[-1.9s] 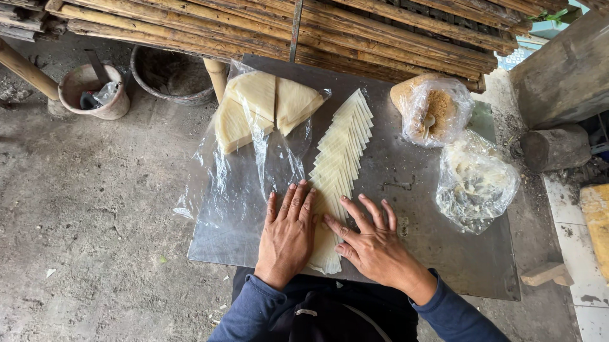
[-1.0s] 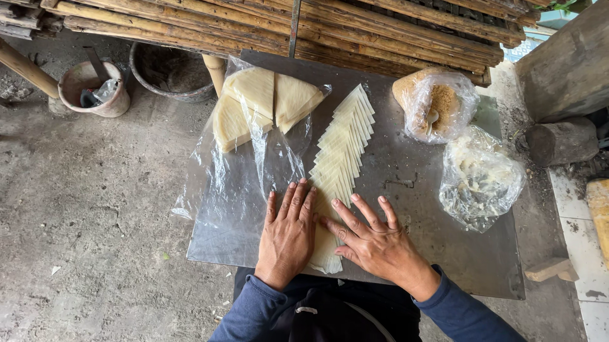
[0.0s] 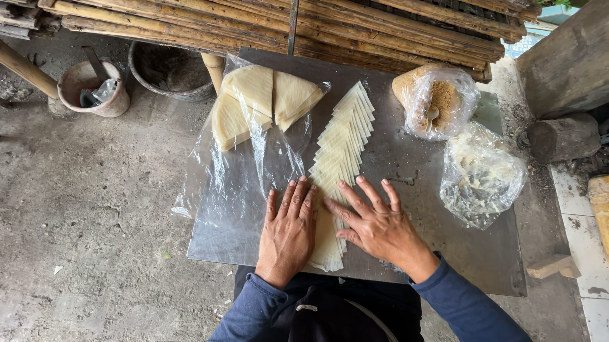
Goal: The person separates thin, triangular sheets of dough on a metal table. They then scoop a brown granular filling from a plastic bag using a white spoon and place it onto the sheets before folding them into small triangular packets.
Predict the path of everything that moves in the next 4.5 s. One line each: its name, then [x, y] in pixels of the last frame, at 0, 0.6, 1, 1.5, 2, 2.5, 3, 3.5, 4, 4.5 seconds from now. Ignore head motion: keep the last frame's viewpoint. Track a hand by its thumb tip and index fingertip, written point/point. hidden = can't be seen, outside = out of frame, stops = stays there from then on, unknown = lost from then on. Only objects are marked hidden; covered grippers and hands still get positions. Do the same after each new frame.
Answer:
left hand: [312, 212]/[309, 185] [311, 214]/[315, 185] [313, 213]/[316, 185] [309, 214]/[316, 186] [320, 194]/[314, 189] [321, 191]/[316, 183] [320, 191]/[315, 181] [316, 182]/[314, 169] [318, 188]/[316, 161] [317, 187]/[318, 162]
right hand: [338, 236]/[330, 206] [345, 210]/[335, 182] [341, 219]/[335, 191] [339, 209]/[337, 178] [376, 206]/[375, 184] [502, 202]/[483, 173] [491, 191]/[471, 172] [455, 192]/[445, 172] [344, 213]/[329, 189] [350, 203]/[338, 176]

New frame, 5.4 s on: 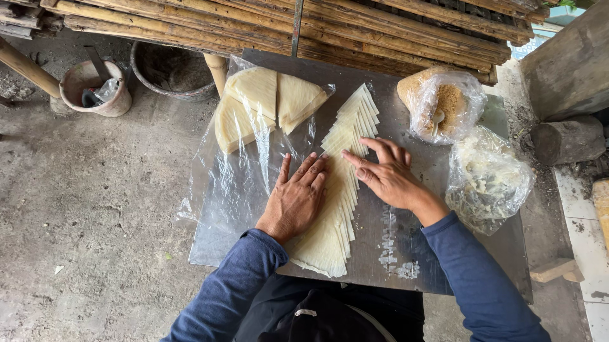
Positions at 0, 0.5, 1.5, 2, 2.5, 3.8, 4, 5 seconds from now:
left hand: [321, 190]/[322, 170] [332, 181]/[326, 164] [336, 166]/[338, 158] [339, 165]/[341, 156] [338, 167]/[338, 159] [339, 163]/[336, 148] [339, 163]/[337, 144] [338, 165]/[338, 150]
right hand: [361, 173]/[346, 156] [365, 155]/[351, 150] [358, 175]/[350, 151] [354, 177]/[351, 157] [371, 152]/[374, 126] [474, 192]/[456, 179] [387, 178]/[378, 152] [362, 164]/[352, 141]

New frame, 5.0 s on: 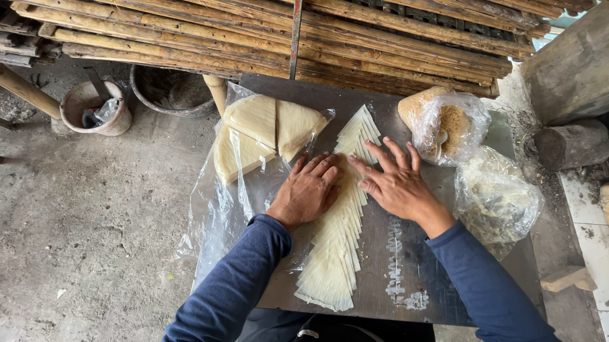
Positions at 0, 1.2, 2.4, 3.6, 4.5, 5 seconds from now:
right hand: [362, 184]/[351, 161] [470, 233]/[454, 215] [520, 217]/[505, 202] [370, 175]/[357, 153] [370, 134]/[361, 125] [382, 122]/[374, 117]

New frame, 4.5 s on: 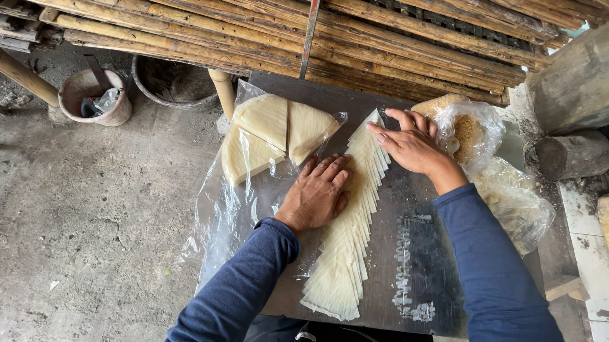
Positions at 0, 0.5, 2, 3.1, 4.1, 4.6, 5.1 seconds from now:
right hand: [380, 138]/[370, 128] [392, 127]/[384, 120] [375, 141]/[372, 120] [577, 276]/[524, 253] [531, 256]/[512, 230] [506, 260]/[520, 244] [354, 334]/[349, 287]

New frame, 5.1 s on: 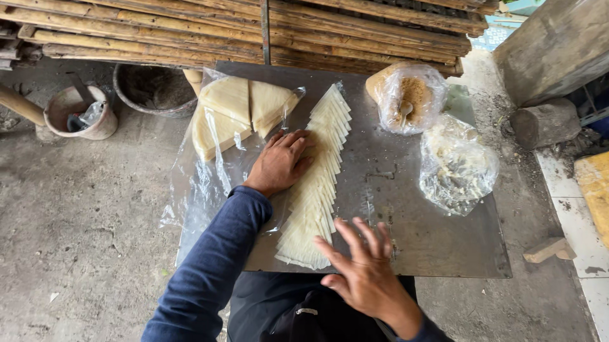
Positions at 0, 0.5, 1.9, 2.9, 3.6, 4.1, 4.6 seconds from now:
stack of triangular dough sheets: [304, 244] [304, 244] [304, 244] [307, 243] [340, 198] [390, 103] [356, 144]
left hand: [310, 160]/[310, 143] [305, 182]/[308, 164] [292, 230]/[284, 218] [298, 216]/[287, 198] [294, 205]/[286, 198] [297, 209]/[287, 197] [294, 210]/[287, 197]
right hand: [327, 279]/[322, 241] [307, 273]/[297, 245] [321, 263]/[322, 246] [290, 271]/[309, 228] [344, 195]/[346, 169] [397, 112]/[397, 88] [356, 165]/[361, 130]

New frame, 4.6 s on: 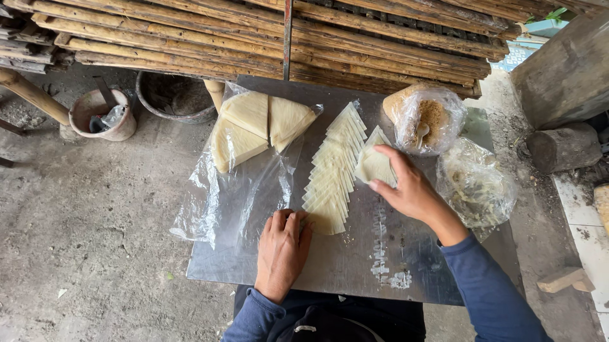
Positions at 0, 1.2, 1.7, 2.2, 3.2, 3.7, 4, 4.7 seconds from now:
thin stack of triangular dough sheets: [325, 219] [323, 200] [358, 188] [385, 181] [439, 166] [353, 232] [356, 240] [356, 240]
left hand: [310, 225]/[302, 212] [303, 224]/[301, 205] [309, 227]/[312, 211] [314, 228]/[314, 216] [313, 225]/[312, 215] [324, 245]/[323, 233] [332, 251]/[326, 237] [339, 249]/[330, 238]
right hand: [373, 182]/[380, 147] [319, 216]/[314, 200] [370, 180]/[370, 168] [407, 148]/[399, 136] [447, 163]/[455, 145] [342, 259]/[335, 237] [386, 235]/[386, 221] [433, 138]/[431, 130]

